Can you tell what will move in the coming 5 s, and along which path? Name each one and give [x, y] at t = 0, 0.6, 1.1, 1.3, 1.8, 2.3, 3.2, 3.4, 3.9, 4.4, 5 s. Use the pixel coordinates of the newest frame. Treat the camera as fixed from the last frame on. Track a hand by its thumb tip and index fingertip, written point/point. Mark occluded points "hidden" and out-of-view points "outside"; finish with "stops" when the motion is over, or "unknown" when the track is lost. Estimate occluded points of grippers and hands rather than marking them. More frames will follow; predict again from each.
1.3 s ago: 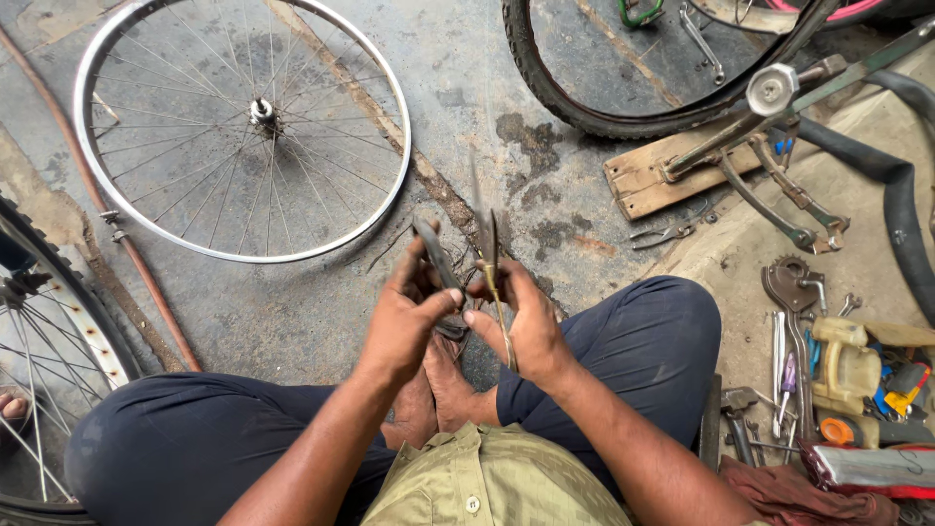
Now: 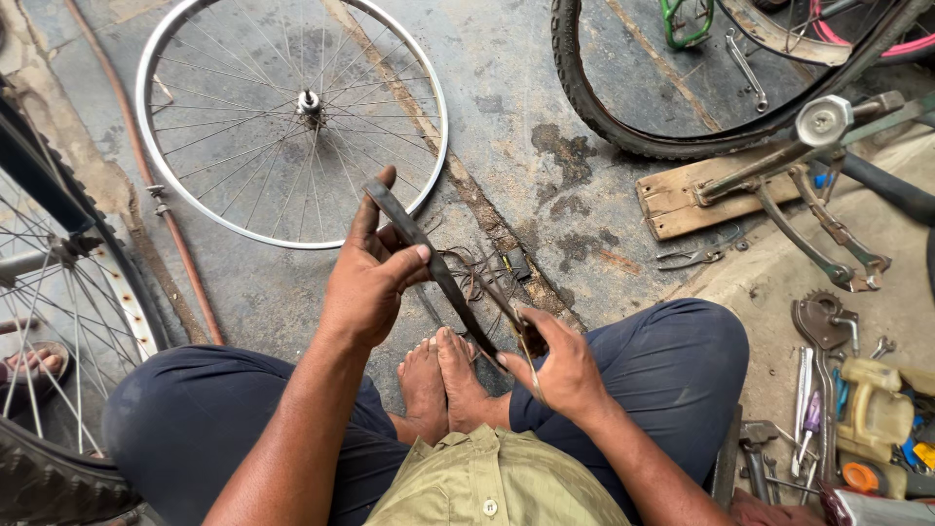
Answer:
scissors with brass handles: [514, 319] [492, 316] [491, 317] [495, 316] [495, 319] [513, 269] [527, 318] [521, 322] [495, 314] stops
black rubber strip: [440, 272] [440, 267] [443, 263] [446, 261] [448, 262] [470, 275] [451, 279] [450, 280] [449, 266] [447, 264] [457, 271]
left hand: [424, 255]/[386, 179] [440, 260]/[403, 184] [443, 265]/[413, 190] [443, 266]/[419, 193] [456, 281]/[435, 202] [484, 293]/[462, 221] [424, 250]/[401, 188] [428, 251]/[407, 190] [448, 265]/[424, 195] [447, 276]/[427, 205] [462, 280]/[447, 220]
right hand: [502, 358]/[522, 309] [473, 359]/[495, 307] [485, 351]/[498, 319] [487, 352]/[503, 316] [485, 349]/[498, 321] [495, 322]/[499, 283] [516, 368]/[512, 326] [518, 366]/[514, 326] [486, 358]/[504, 308] [481, 359]/[500, 316] [479, 361]/[504, 318]

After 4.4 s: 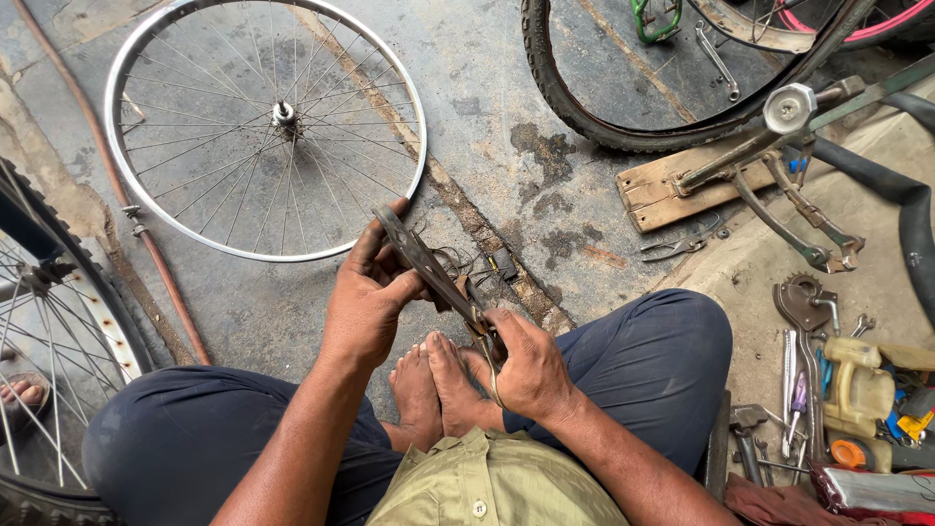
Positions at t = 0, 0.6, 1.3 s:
scissors with brass handles: [473, 313] [475, 310] [511, 291]
left hand: [425, 278]/[402, 208] [440, 281]/[424, 221] [428, 277]/[412, 219]
right hand: [465, 359]/[482, 315] [463, 361]/[485, 317] [483, 327]/[502, 303]

